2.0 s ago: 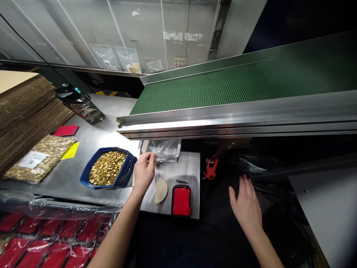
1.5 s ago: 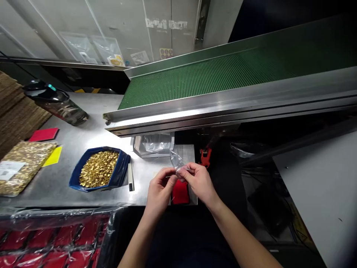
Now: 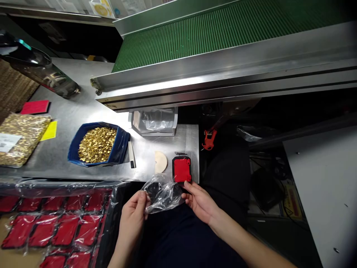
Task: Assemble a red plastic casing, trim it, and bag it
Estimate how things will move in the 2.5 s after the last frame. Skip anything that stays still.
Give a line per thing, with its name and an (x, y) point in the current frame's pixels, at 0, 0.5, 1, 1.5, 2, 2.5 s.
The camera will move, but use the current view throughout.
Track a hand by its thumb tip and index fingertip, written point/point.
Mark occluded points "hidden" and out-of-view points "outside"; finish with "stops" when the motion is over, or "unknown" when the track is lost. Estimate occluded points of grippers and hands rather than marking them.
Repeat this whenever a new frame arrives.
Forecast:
clear plastic bag: (163, 194) (174, 189) (191, 175) (191, 177) (192, 182) (194, 179)
red plastic casing with black trim: (182, 170) (209, 166) (203, 194) (197, 185) (195, 185) (195, 181)
left hand: (147, 188)/(150, 202) (160, 187)/(153, 207) (185, 183)/(181, 196) (188, 185)/(191, 181) (185, 183)/(184, 185) (183, 179)/(182, 182)
right hand: (184, 180)/(183, 181) (212, 182)/(211, 178) (211, 206)/(212, 211) (194, 193)/(200, 196) (203, 184)/(208, 191) (208, 178)/(211, 186)

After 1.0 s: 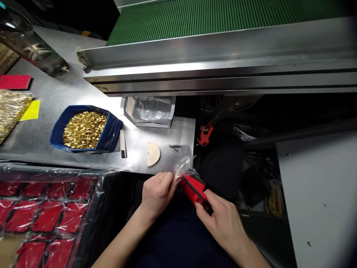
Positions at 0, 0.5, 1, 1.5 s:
clear plastic bag: (183, 170) (182, 171) (183, 177) (185, 174)
red plastic casing with black trim: (194, 189) (188, 180) (186, 180) (187, 176)
left hand: (176, 177)/(170, 190) (179, 179)/(183, 176) (176, 177)/(175, 179) (174, 173)/(174, 176)
right hand: (200, 202)/(201, 206) (185, 187)/(190, 192) (194, 179)/(198, 186) (200, 174)/(202, 182)

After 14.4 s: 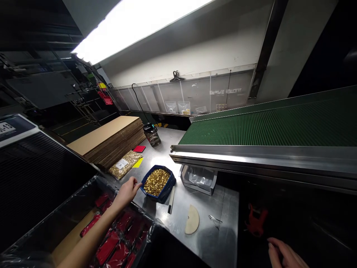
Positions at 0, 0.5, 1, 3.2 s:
left hand: (142, 184)/(141, 185) (149, 184)/(147, 184) (159, 162)/(156, 163) (153, 175)/(151, 177)

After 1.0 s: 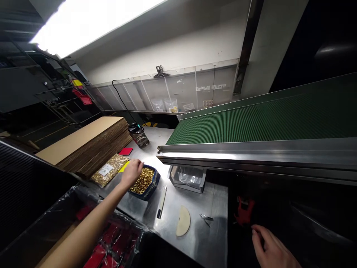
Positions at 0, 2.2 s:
blue bin of brass inserts: (143, 182) (146, 189)
left hand: (146, 166)/(143, 167) (141, 179)/(139, 182)
right hand: (254, 234)/(251, 228) (202, 228)/(201, 226)

